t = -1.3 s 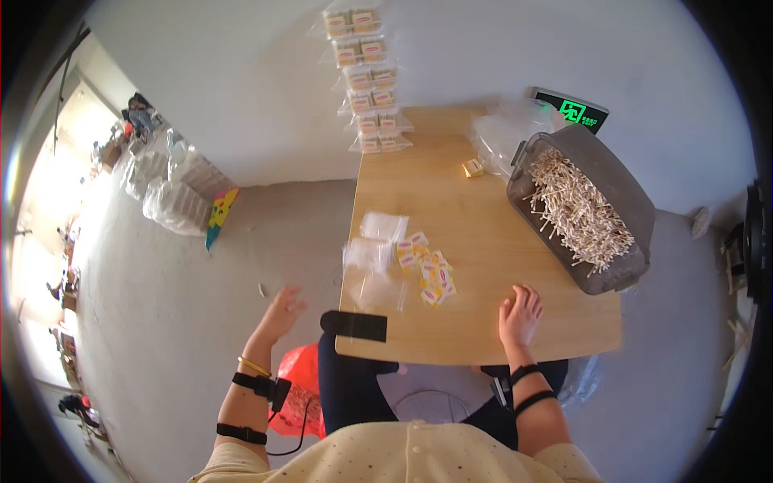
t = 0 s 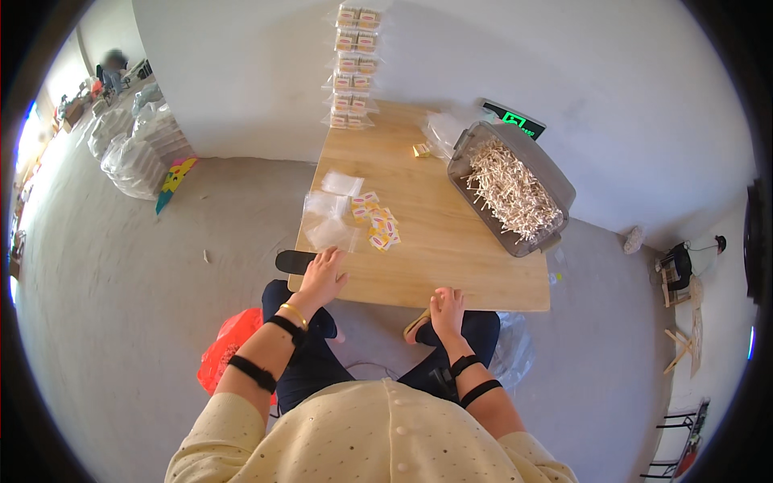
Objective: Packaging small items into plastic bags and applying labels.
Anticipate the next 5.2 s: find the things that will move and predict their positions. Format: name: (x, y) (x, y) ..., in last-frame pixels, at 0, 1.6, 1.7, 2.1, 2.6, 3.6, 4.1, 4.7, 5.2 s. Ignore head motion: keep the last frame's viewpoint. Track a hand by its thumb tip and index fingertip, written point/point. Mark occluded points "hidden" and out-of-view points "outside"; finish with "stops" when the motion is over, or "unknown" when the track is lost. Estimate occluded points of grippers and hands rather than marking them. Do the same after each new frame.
large clear plastic sack: (512, 350) (512, 350) (512, 350) (512, 350) (512, 350) (512, 350) (523, 344) (528, 336) (516, 337)
left hand: (347, 278)/(344, 254) (307, 304)/(288, 287) (214, 366)/(202, 350) (219, 363)/(205, 349) (277, 289)/(272, 264) (493, 278)/(504, 261) unknown
right hand: (434, 299)/(440, 291) (486, 441)/(481, 442) (481, 441)/(476, 443) (473, 427)/(468, 429) (461, 395)/(458, 400) (470, 366)/(468, 367) (505, 341)/(507, 341) (502, 333)/(510, 326) (492, 336)/(492, 344)

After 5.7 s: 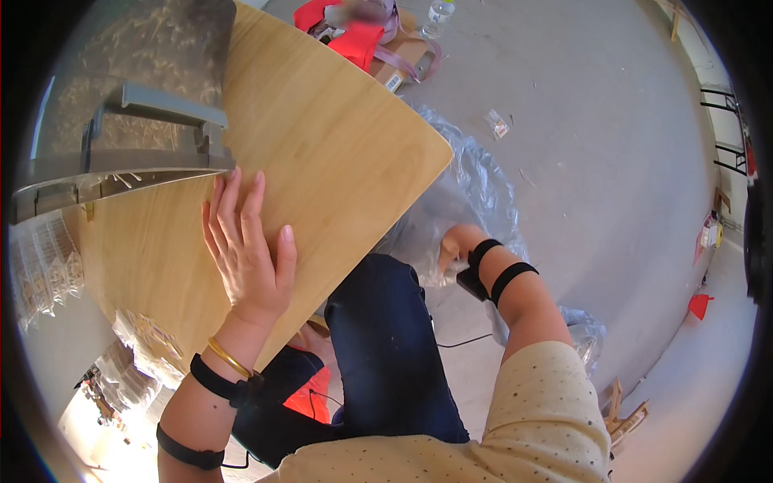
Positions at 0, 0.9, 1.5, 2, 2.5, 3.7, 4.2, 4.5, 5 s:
large clear plastic sack: (465, 205) (469, 193) (473, 180) (467, 177) (473, 177) (465, 222) stops
bunch of small labelled plastic bags: hidden hidden hidden hidden hidden (479, 265) (202, 305) (152, 277) (149, 281)
right hand: (444, 270)/(452, 262) (390, 244)/(389, 238) (400, 213)/(404, 209) (407, 194)/(414, 192) (417, 190)/(426, 191) (489, 267)/(488, 249) (228, 275)/(227, 249) (176, 238)/(183, 195) (221, 318)/(206, 312)

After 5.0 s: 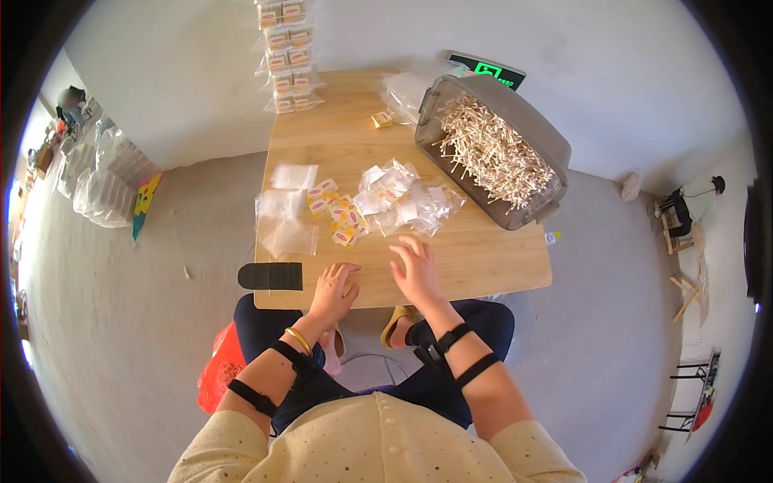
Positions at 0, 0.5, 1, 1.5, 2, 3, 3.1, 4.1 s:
small clear plastic bag: hidden (345, 259) (356, 279) (346, 287) (346, 294) (352, 298) (353, 299) (346, 285)
left hand: (356, 285)/(356, 269) (352, 267)/(356, 269) (361, 290)/(367, 292) (350, 293)/(349, 304) (352, 301)/(341, 315) (339, 299)/(331, 295) (340, 297)/(331, 294) (345, 282)/(345, 291)
right hand: (396, 261)/(396, 249) (372, 301)/(369, 270) (367, 275)/(372, 272) (366, 281)/(364, 283) (367, 284)/(367, 287) (369, 287)/(372, 286) (369, 287)/(372, 286) (353, 282)/(357, 281)

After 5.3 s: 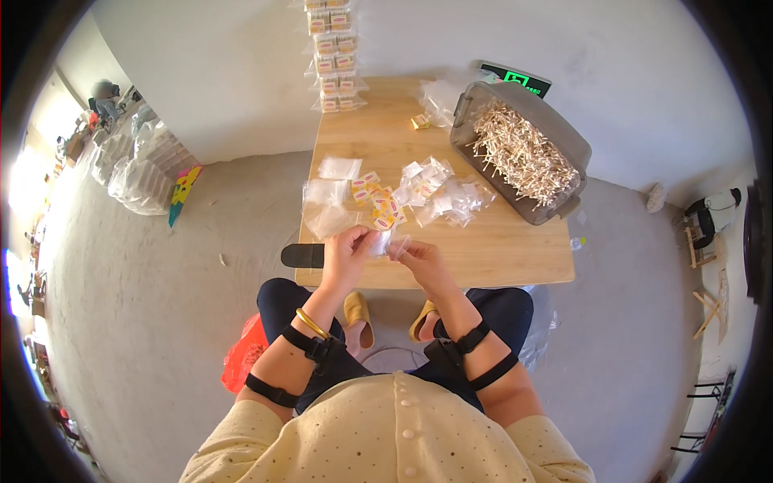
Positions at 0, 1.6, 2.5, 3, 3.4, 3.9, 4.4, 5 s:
bunch of small labelled plastic bags: (442, 193) (442, 193) (442, 193) (438, 190) (411, 152) stops
small clear plastic bag: (384, 245) (342, 218) (333, 221) stops
small clear plastic bag: hidden hidden hidden hidden hidden (435, 193) (435, 181) (395, 234)
left hand: (376, 233)/(375, 238) (339, 248)/(339, 221) (376, 268)/(377, 240) (380, 267)/(379, 244) (383, 268)/(382, 245) (382, 268)/(381, 246) (382, 268)/(381, 245) (400, 246)/(393, 248)
right hand: (393, 250)/(387, 247) (360, 228)/(366, 231) (532, 193)/(531, 171) (443, 232)/(462, 191) (417, 169)/(438, 145) (442, 206)/(450, 192) (436, 184)/(440, 179) (401, 234)/(400, 233)

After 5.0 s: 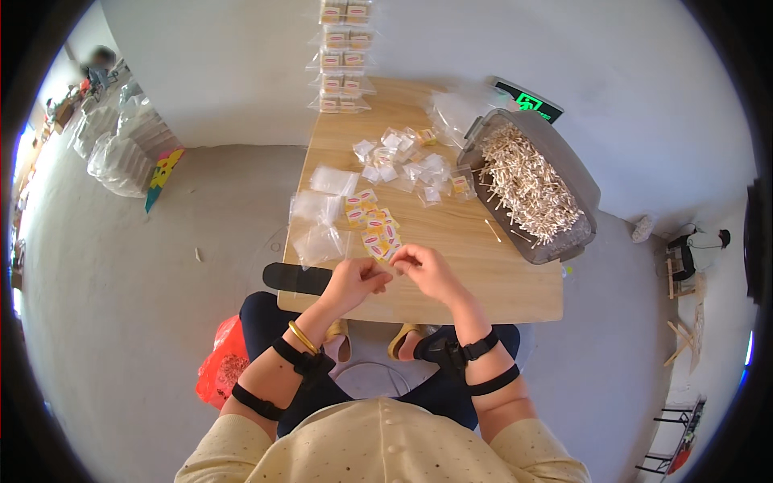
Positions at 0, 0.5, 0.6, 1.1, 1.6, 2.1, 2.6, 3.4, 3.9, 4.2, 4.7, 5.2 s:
small clear plastic bag: (386, 266) (329, 260) (324, 263) (313, 269) (342, 313) (338, 331) (288, 300) (267, 272) (283, 276) (274, 275) stops
left hand: (391, 280)/(382, 279) (312, 252)/(320, 255) (311, 254)/(315, 255) (303, 260)/(294, 262) (345, 308)/(343, 305) (355, 345)/(342, 274) (308, 330)/(300, 290) (267, 290)/(269, 258) (297, 293)/(298, 257) (385, 303)/(382, 293) (415, 297)/(428, 273) unknown
right hand: (394, 267)/(392, 265) (351, 263)/(351, 266) (348, 265)/(347, 267) (344, 274)/(347, 275) (339, 296)/(351, 302) (351, 315)/(357, 314) (349, 308)/(351, 307) (369, 312)/(370, 316) (366, 321)/(367, 321) (448, 276)/(452, 277) (492, 210)/(508, 199) (500, 198)/(507, 183)

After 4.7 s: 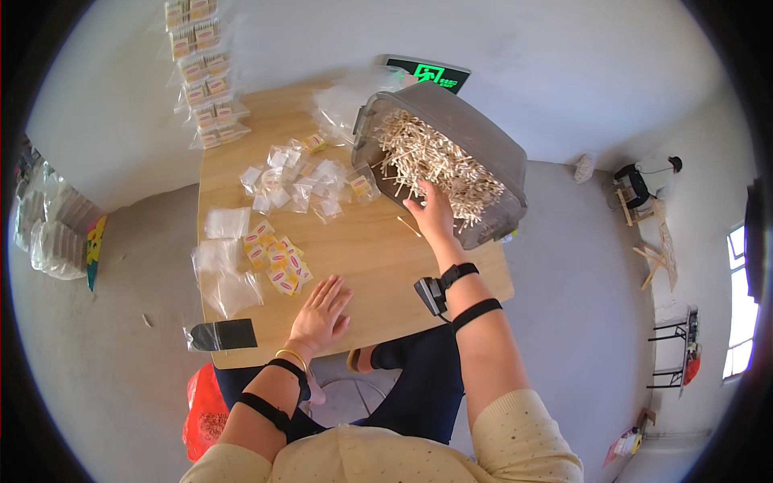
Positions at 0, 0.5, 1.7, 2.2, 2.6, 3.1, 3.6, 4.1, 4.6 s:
handful of cotton swabs: hidden (426, 171) (387, 225) (349, 283) (363, 293) (364, 290) (357, 293) (341, 298) (340, 294)
right hand: (406, 202)/(421, 185) (413, 185)/(418, 167) (381, 241)/(399, 220) (359, 293)/(354, 280) (373, 308)/(380, 278) (387, 295)/(387, 291) (375, 283)/(376, 280) (350, 316)/(355, 270) (349, 306)/(352, 279)

